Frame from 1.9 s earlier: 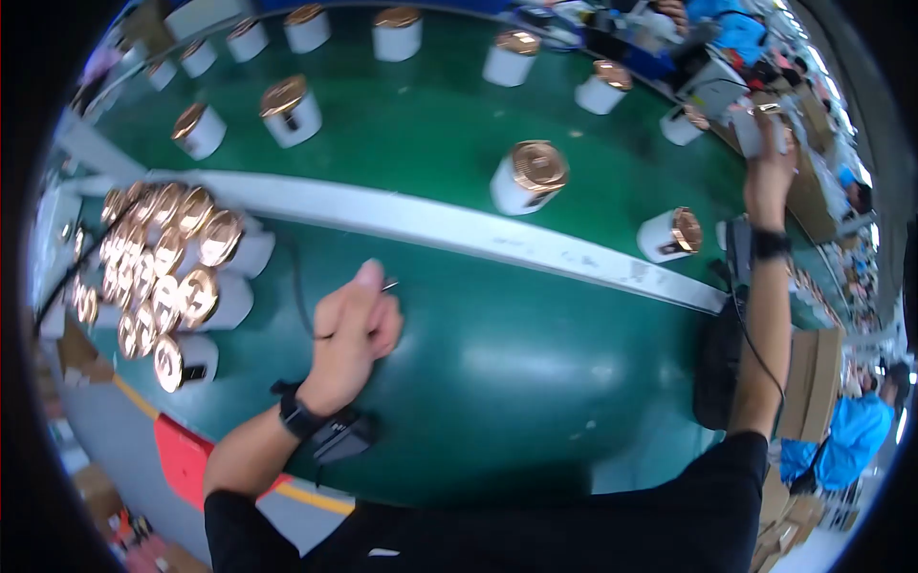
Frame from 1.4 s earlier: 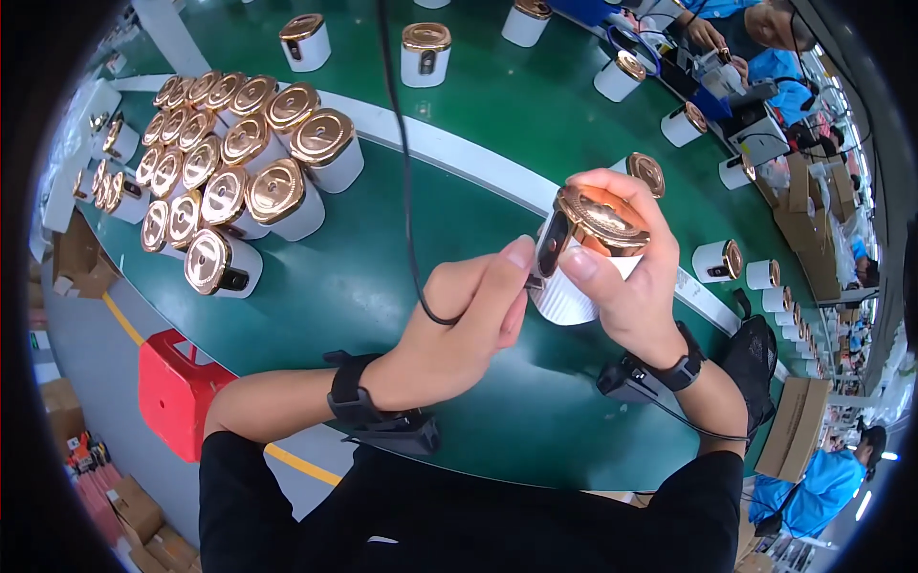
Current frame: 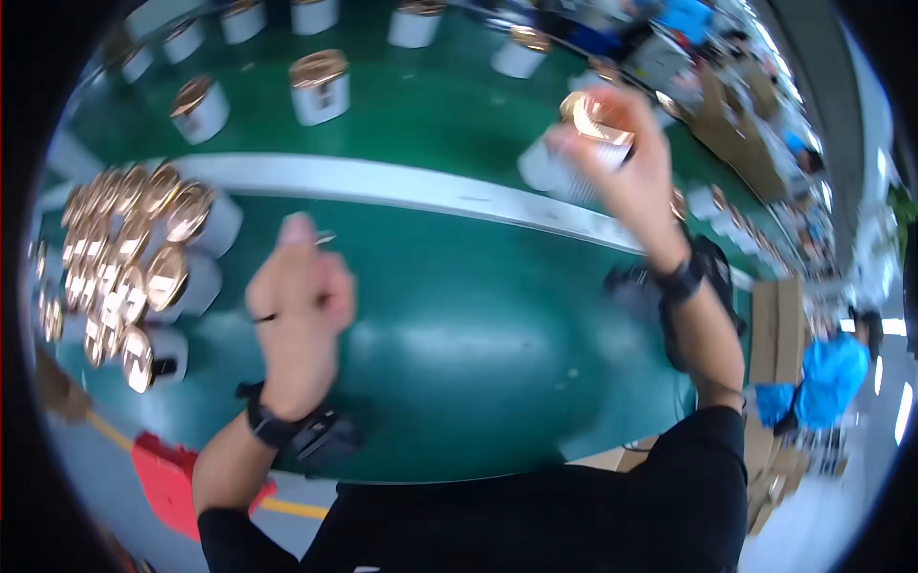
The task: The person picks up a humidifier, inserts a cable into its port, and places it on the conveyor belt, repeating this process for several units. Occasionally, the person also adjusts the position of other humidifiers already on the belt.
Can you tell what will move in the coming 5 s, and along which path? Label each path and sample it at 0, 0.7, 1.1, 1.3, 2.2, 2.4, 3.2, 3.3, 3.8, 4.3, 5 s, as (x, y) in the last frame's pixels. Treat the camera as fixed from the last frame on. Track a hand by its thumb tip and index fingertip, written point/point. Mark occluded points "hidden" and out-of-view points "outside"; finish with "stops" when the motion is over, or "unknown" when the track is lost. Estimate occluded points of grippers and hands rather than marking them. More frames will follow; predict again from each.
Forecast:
black charging cable: (262, 318) (279, 185) (489, 119) (436, 155) (281, 151) (331, 161) (384, 158) (387, 166) (378, 140) (443, 236) (349, 158)
white humidifier with copper lid: (577, 146) (754, 193) stops
white humidifier with copper lid: (598, 77) (681, 128) (691, 189) (654, 257) (708, 154) (669, 179) (736, 215) stops
white humidifier with copper lid: (521, 53) (521, 53) (521, 53) (521, 53) (521, 53) (521, 53) (649, 219) (652, 221) (641, 230) (677, 131) (719, 191)
white humidifier with copper lid: (640, 189) (640, 189) (640, 189) (640, 189) (640, 189) (640, 189) hidden hidden hidden hidden (731, 240)
left hand: (306, 226)/(321, 300) (384, 201)/(373, 284) (627, 178)/(594, 275) (617, 237)/(590, 315) (439, 96)/(417, 202) (441, 116)/(415, 207) (603, 220)/(579, 273) (607, 225)/(583, 279) (594, 230)/(564, 278) (542, 127)/(509, 206) (470, 110)/(433, 209)
right hand: (585, 132)/(607, 100) (678, 127)/(695, 119) (706, 203)/(707, 144) (653, 307)/(659, 212) (701, 172)/(710, 142) (674, 181)/(677, 152) (650, 270)/(649, 166) (653, 276)/(649, 173) (638, 290)/(626, 190) (682, 164)/(682, 105) (724, 255)/(727, 228)

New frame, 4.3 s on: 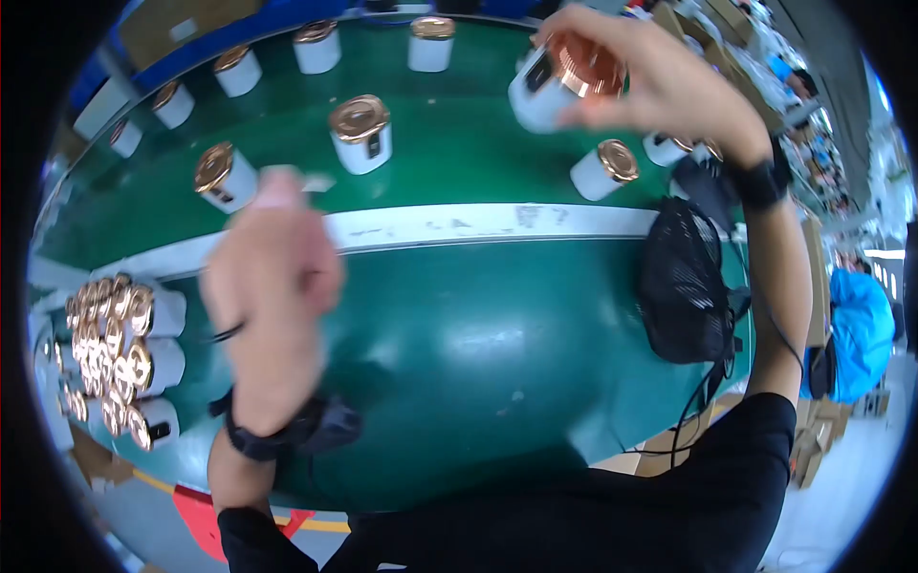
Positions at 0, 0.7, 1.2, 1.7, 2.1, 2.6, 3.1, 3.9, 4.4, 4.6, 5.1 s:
black charging cable: (227, 334) (145, 311) (154, 355) (150, 344) (180, 288) (169, 275) (153, 288) (159, 336) (137, 300) (145, 290) (155, 286)
white humidifier with copper lid: (565, 83) (663, 140) stops
white humidifier with copper lid: hidden (715, 190) (429, 524) (312, 494) (411, 340) (613, 123) (602, 141) stops
white humidifier with copper lid: (604, 169) (604, 169) (604, 169) (604, 169) (604, 169) (604, 169) (656, 175) (362, 268) (322, 240) (325, 237) (340, 244)
left hand: (296, 187)/(311, 270) (230, 208)/(239, 301) (387, 344)/(386, 425) (379, 347)/(398, 394) (383, 279)/(390, 347) (325, 225)/(336, 292) (297, 261)/(302, 326) (309, 309)/(313, 334) (269, 256)/(295, 276) (271, 246)/(302, 273) (285, 255)/(309, 290)
right hand: (592, 120)/(566, 49) (710, 208)/(709, 177) (510, 276)/(531, 181) (419, 281)/(455, 240) (445, 238)/(483, 209) (587, 107)/(616, 87) (663, 166)/(659, 153) (304, 226)/(376, 245) (258, 196)/(323, 207) (268, 191)/(326, 204) (282, 216)/(329, 210)

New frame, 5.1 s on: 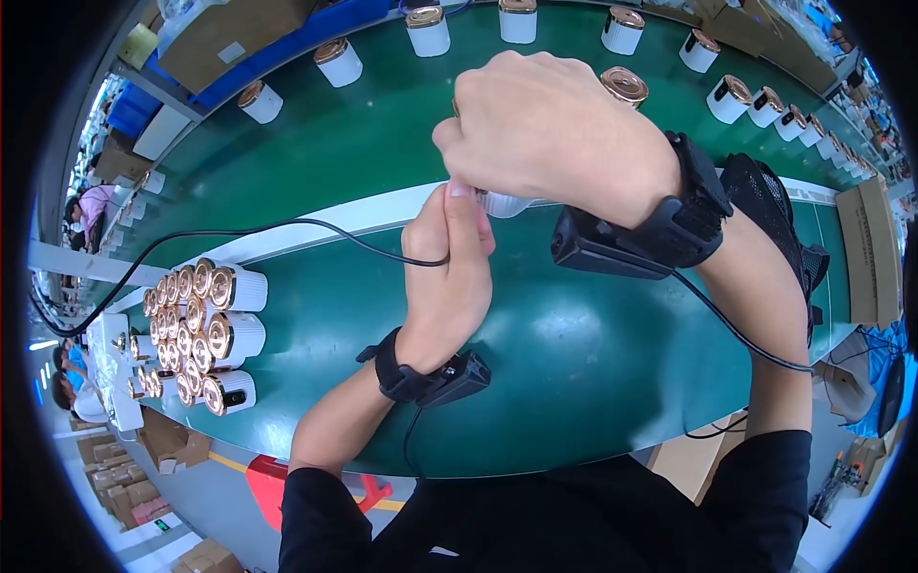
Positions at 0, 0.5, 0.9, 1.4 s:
black charging cable: (287, 222) (269, 219) (237, 227) (310, 172)
white humidifier with copper lid: (502, 186) (720, 100) (715, 115) hidden
white humidifier with copper lid: (699, 50) (699, 50) (713, 47) (653, 32)
left hand: (459, 184)/(479, 226) (376, 174)/(401, 228) (322, 187)/(342, 239) (543, 125)/(554, 217)
right hand: (467, 137)/(508, 140) (707, 60)/(723, 74) (707, 42)/(723, 40) (658, 135)/(618, 31)

